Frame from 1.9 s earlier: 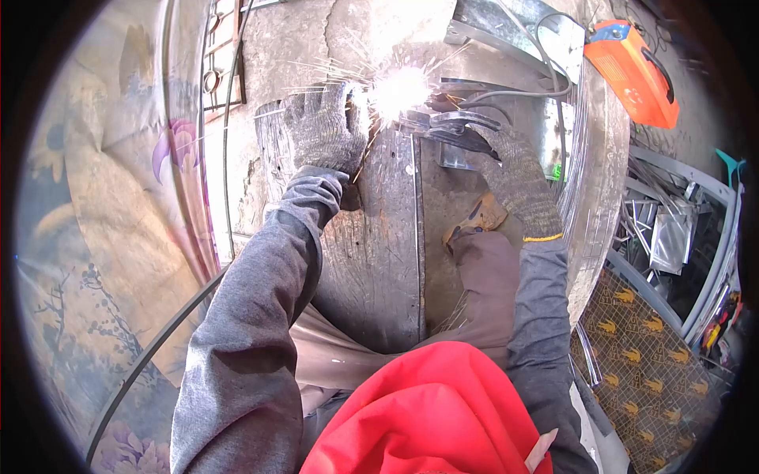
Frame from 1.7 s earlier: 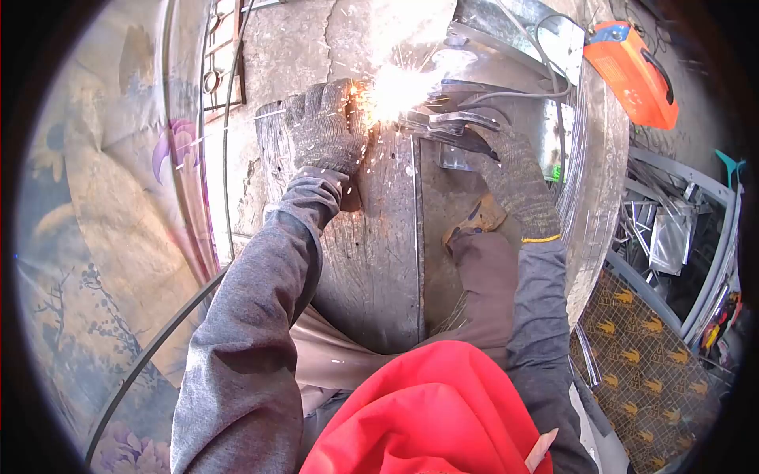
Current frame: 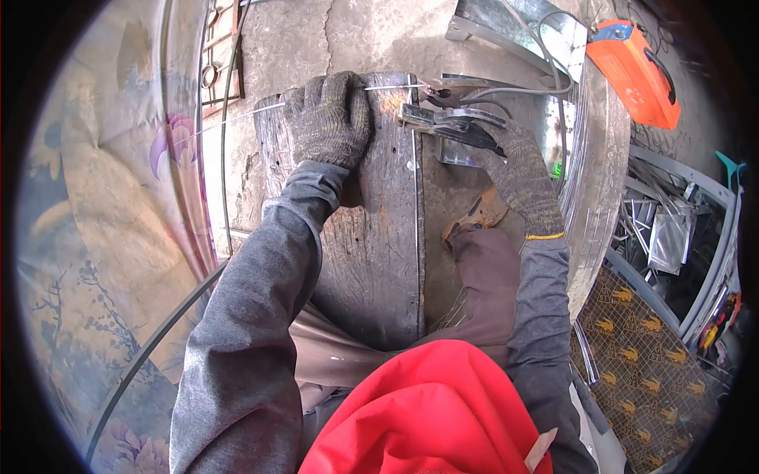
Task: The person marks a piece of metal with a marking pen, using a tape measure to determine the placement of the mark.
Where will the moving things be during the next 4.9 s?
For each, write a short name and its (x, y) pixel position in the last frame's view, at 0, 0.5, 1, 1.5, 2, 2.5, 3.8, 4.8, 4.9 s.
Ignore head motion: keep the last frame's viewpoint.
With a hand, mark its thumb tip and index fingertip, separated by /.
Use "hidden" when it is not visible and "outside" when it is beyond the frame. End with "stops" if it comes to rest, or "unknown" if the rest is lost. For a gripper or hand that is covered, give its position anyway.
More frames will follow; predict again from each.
black welding electrode holder: (457, 126) (460, 124) (463, 128) (475, 123) (539, 98) (548, 98) (561, 108) (577, 165) (577, 167)
right hand: (477, 156)/(482, 124) (475, 156)/(481, 124) (481, 157)/(487, 121) (489, 158)/(498, 123) (532, 135)/(550, 109) (538, 133)/(558, 110) (554, 142)/(566, 127) (569, 188)/(582, 181) (573, 192)/(586, 182)

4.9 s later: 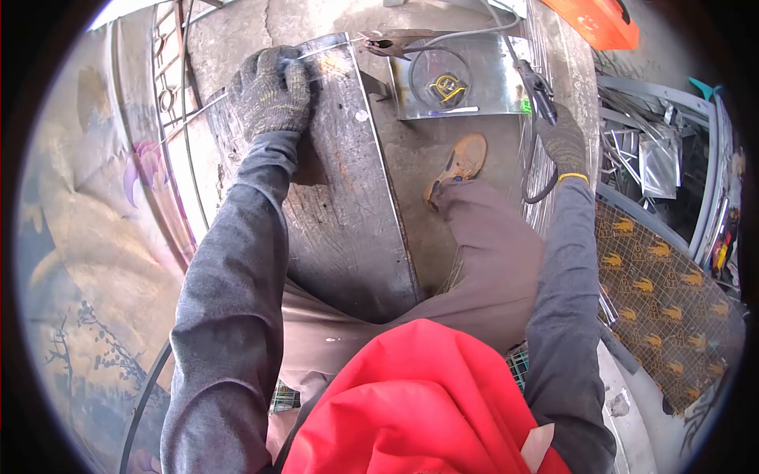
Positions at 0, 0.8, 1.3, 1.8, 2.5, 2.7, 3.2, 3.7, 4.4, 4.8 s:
black welding electrode holder: (538, 92) (592, 209) (547, 239) (499, 269) hidden hidden hidden hidden hidden hidden
L-shaped welded thin metal rods: (323, 50) (323, 50) (323, 50) (323, 50) (323, 50) (323, 50) (323, 50) (301, 60) (318, 61) (321, 56)
rusty welding ground clamp: (394, 44) (394, 44) (394, 44) (394, 44) (394, 44) (394, 44) (394, 44) (394, 44) (396, 43) (445, 43)
left hand: (297, 63)/(289, 52) (308, 64)/(296, 52) (315, 62)/(301, 52) (320, 61)/(299, 51) (302, 66)/(298, 55) (293, 68)/(290, 56) (253, 83)/(257, 68) (250, 94)/(247, 81) stops
right hand: (541, 118)/(553, 107) (579, 223)/(589, 221) (537, 240)/(532, 244) (485, 263)/(480, 267) (495, 242)/(497, 238) (559, 212)/(561, 204) (403, 236)/(414, 225) (409, 239)/(417, 234) (392, 57)/(405, 16) (441, 59)/(465, 30)

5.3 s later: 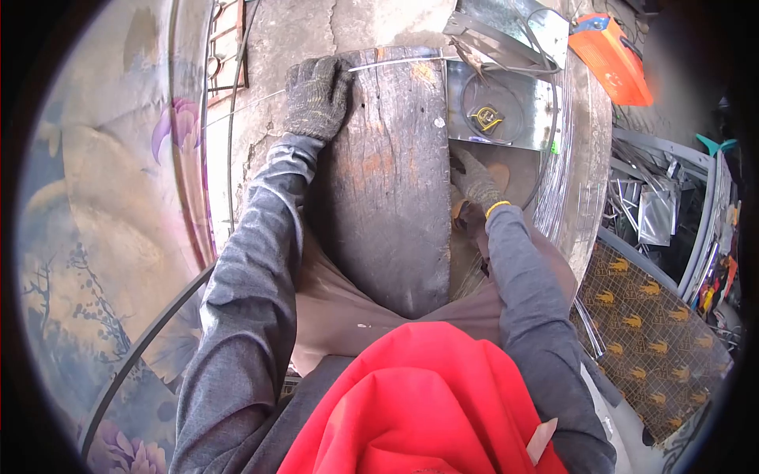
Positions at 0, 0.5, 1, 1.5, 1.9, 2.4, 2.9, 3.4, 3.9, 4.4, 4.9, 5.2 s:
L-shaped welded thin metal rods: (391, 63) (411, 31) hidden (147, 96) (322, 99) (354, 86) (349, 90) (300, 110) (302, 104) (359, 125) (385, 117) (392, 114)
left hand: (349, 76)/(339, 66) (320, 79)/(314, 62) (62, 265)/(75, 173) (162, 421)/(158, 376) (288, 166)/(290, 160) (312, 136)/(312, 123) (315, 132)/(311, 117) (272, 186)/(266, 165) (286, 177)/(280, 166) (304, 162)/(300, 157) (362, 174)/(348, 137) (378, 170)/(355, 134)
right hand: (453, 168)/(451, 155) (487, 127)/(506, 130) (637, 199)/(657, 194) (587, 194)/(642, 178) (507, 224)/(512, 206) (502, 208)/(505, 198) (515, 211)/(517, 202) (490, 186)/(492, 174) (484, 184)/(486, 174) (521, 231)/(519, 226) (514, 248)/(514, 239) (521, 230)/(517, 228)

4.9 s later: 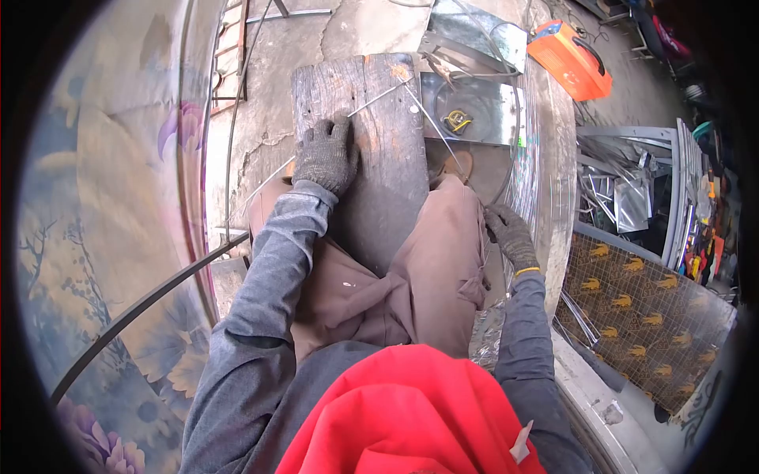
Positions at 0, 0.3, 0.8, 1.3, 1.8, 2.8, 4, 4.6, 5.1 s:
L-shaped welded thin metal rods: (371, 103) (377, 100) (379, 97) (374, 96) (347, 132) stops
yellow and black tape measure: (457, 121) (457, 121) (458, 117) (485, 110) (355, 150) (351, 145) (365, 188) (372, 176) (353, 160)
left hand: (353, 146)/(342, 117) (366, 142)/(348, 115) (365, 135)/(350, 109) (350, 123)/(345, 109) (352, 116)/(351, 123) (359, 155)/(355, 119) (384, 204)/(388, 170) (380, 149)/(382, 152) (347, 118)/(360, 126)
right hand: (489, 216)/(489, 211) (494, 201)/(491, 203) (452, 124)/(472, 111) (468, 114)/(497, 100) (343, 164)/(361, 122) (368, 129)/(368, 112) (388, 186)/(392, 180) (498, 107)/(493, 110) (459, 138)/(460, 138)

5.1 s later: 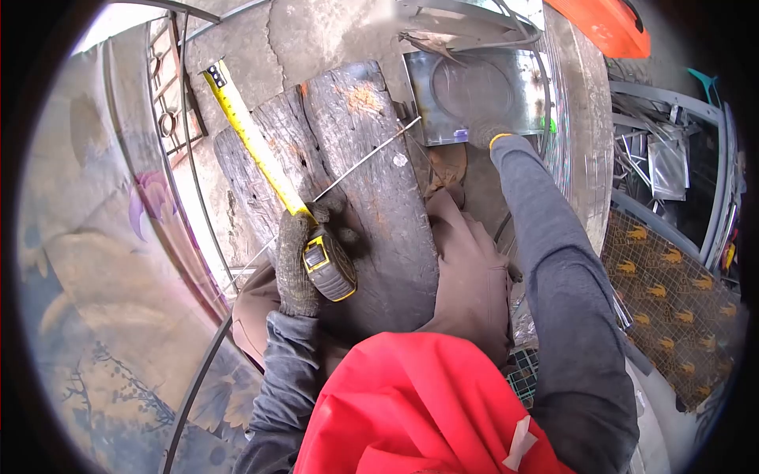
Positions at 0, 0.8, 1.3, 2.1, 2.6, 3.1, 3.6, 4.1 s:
yellow and black tape measure: (328, 265) (330, 266) (369, 403) (380, 465) (383, 461) outside outside (376, 464)
white marking pen with purple cap: hidden hidden (458, 389) (413, 456) outside outside outside (407, 460)
left hand: (299, 216)/(323, 214) (301, 213)/(324, 214) (355, 376)/(374, 354) (393, 460)/(401, 449) (390, 457)/(397, 446) outside/(391, 473) outside/(394, 467) (366, 456)/(384, 445)
right hand: (472, 133)/(473, 129) (459, 129)/(466, 118) (475, 382)/(478, 346) (430, 451)/(417, 444) (435, 473)/(433, 462) outside/(453, 459) outside/(436, 465) (395, 451)/(394, 444)

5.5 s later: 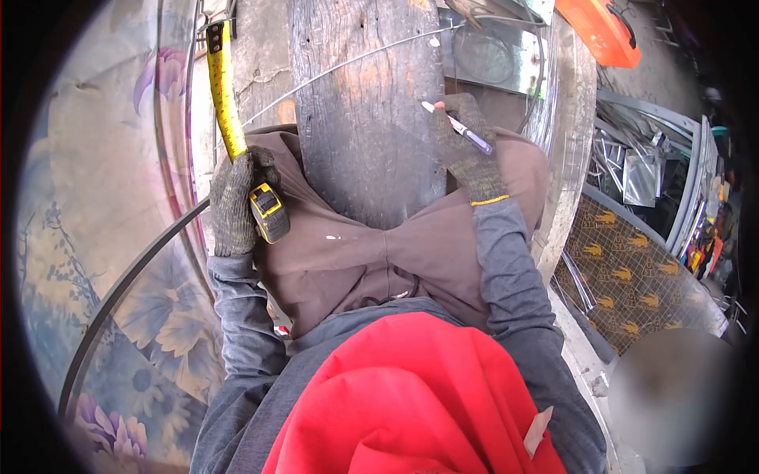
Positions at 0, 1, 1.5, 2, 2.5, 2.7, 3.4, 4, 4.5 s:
yellow and black tape measure: (268, 212) (351, 118) (353, 113) (346, 106) (343, 99) (342, 99) (353, 92) (340, 101) (344, 100)
white marking pen with purple cap: (458, 127) (503, 65) (496, 55) (491, 54) (514, 56) (513, 55) (516, 52) (508, 61) (483, 70)
left hand: (241, 157)/(262, 158) (355, 98)/(383, 67) (363, 89)/(384, 62) (361, 77)/(384, 53) (360, 67)/(380, 56) (361, 66)/(378, 57) (359, 71)/(379, 40) (350, 58)/(349, 55) (357, 53)/(353, 51)
right hand: (436, 110)/(444, 106) (484, 56)/(487, 43) (474, 44)/(482, 33) (471, 45)/(473, 31) (485, 36)/(488, 25) (489, 33)/(490, 21) (496, 29)/(494, 20) (486, 42)/(487, 35) (467, 46)/(467, 42)

